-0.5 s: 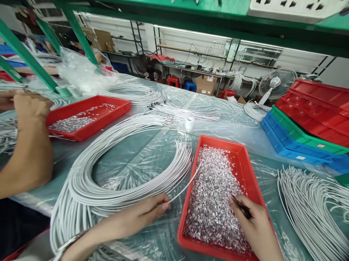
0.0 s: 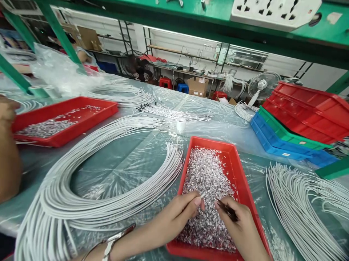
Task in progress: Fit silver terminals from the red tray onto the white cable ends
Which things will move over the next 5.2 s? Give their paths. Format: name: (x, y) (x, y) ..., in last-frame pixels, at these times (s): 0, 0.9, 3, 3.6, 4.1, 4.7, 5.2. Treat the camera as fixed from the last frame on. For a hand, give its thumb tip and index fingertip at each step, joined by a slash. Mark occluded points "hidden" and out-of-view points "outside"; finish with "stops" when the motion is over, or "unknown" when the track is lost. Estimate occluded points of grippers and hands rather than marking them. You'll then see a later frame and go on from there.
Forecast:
small dark snips: (228, 210) (213, 217) hidden (212, 222) (218, 219) (221, 224) (222, 221)
white cable: (201, 198) (201, 213) (195, 213) (199, 216) (197, 210) (198, 219) (203, 224)
left hand: (201, 199)/(200, 215) (199, 213)/(200, 225) (197, 215)/(202, 219) (197, 218)/(201, 226) (195, 213)/(197, 225) (199, 220)/(197, 238) (200, 227)/(201, 238)
right hand: (215, 204)/(221, 217) (204, 221)/(202, 216) unknown

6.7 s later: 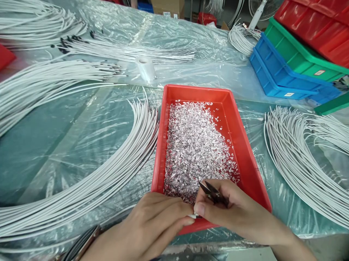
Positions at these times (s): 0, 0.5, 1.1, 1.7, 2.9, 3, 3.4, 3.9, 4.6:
small dark snips: (213, 194) (217, 209) (221, 206) (221, 207) (242, 180) (244, 180) (249, 181) (244, 183) (235, 187)
white cable: (193, 216) (183, 197) (185, 199) (185, 196) (179, 189) (178, 186) outside hidden hidden
left hand: (185, 214)/(192, 219) (180, 199)/(182, 216) (180, 199)/(182, 216) (181, 198)/(185, 208) (175, 191)/(182, 207) (173, 185)/(183, 202) outside outside/(114, 258) (107, 229)/(114, 224)
right hand: (193, 209)/(202, 210) (188, 205)/(189, 203) (195, 200)/(193, 211) (194, 200)/(190, 209) (218, 174)/(209, 173) (217, 173)/(212, 174) (223, 175)/(238, 193) unknown

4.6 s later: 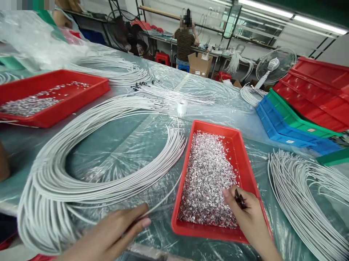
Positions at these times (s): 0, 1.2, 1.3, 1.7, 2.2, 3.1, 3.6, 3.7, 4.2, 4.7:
small dark snips: (240, 200) (236, 204) (233, 200) (230, 199) (225, 199) (222, 201) (221, 202) stops
white cable: (158, 205) (217, 194) (218, 195) (214, 197) (212, 193) (212, 199) (212, 203) (212, 203) (212, 204) (215, 205)
left hand: (144, 214)/(145, 215) (215, 194)/(213, 208) (214, 197)/(213, 210) (213, 198)/(211, 212) (210, 194)/(211, 204) (209, 196)/(203, 214) (207, 199)/(200, 214) (207, 200)/(200, 215) (207, 204)/(205, 215) (211, 204)/(207, 217)
right hand: (224, 189)/(240, 208) (220, 200)/(218, 200) (225, 201)/(218, 199) (227, 198)/(215, 196) (221, 202)/(213, 195) (215, 203)/(212, 196) (214, 203)/(211, 199) (214, 204)/(211, 200) (214, 204)/(209, 203) (218, 204)/(207, 202)

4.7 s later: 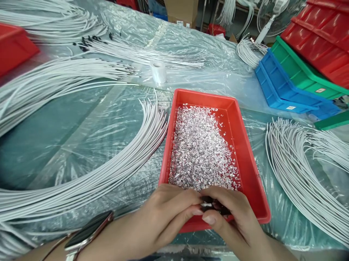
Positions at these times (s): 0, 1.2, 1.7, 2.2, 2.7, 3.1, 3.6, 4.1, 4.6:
small dark snips: (216, 206) (233, 213) (232, 202) (229, 197) (227, 197) (225, 198) (225, 198) (238, 203) (232, 207)
white cable: (204, 208) (201, 194) (204, 200) (204, 206) (204, 209) (204, 212) (203, 211) (199, 195) (199, 194)
left hand: (197, 209)/(195, 221) (199, 192)/(193, 216) (202, 200)/(197, 218) (202, 206)/(200, 215) (202, 210)/(202, 219) (202, 213)/(201, 222) (201, 214)/(202, 220) (198, 192)/(196, 215) (197, 192)/(196, 217)
right hand: (208, 213)/(194, 203) (209, 204)/(204, 199) (211, 210)/(209, 211) (207, 205)/(215, 217) (206, 205)/(212, 212) (206, 207)/(210, 213) (204, 206)/(209, 212) (205, 202)/(209, 194) (205, 201)/(204, 194)

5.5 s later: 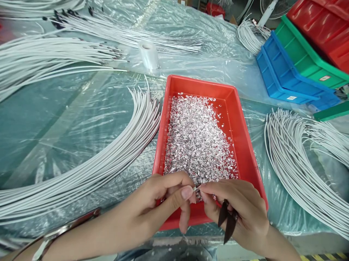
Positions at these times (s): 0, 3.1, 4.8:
small dark snips: (228, 219) (243, 172) (137, 233)
left hand: (192, 187)/(191, 211) (110, 200)/(109, 198) (103, 204)/(126, 207)
right hand: (204, 195)/(199, 194) (219, 170)/(224, 175) (130, 248)/(134, 223)

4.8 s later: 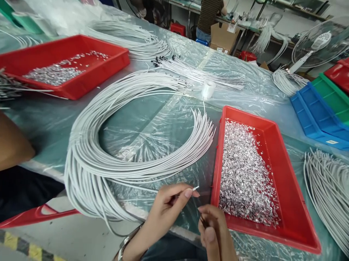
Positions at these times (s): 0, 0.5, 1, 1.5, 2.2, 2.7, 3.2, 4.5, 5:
small dark snips: (204, 222) (205, 219) (204, 221) (204, 223) (206, 223) hidden hidden (218, 207) (216, 204)
white cable: (194, 189) (191, 201) (191, 204) (194, 207) (196, 210) (191, 212) (195, 213) (202, 213) (200, 215)
left hand: (191, 188)/(196, 198) (190, 199)/(195, 209) (190, 203)/(197, 210) (191, 207)/(197, 210) (192, 212)/(196, 213) (187, 214)/(193, 214) (192, 211)/(193, 222) (198, 213)/(201, 219) (196, 217)/(202, 217)
right hand: (207, 230)/(197, 215) (198, 216)/(197, 201) unknown

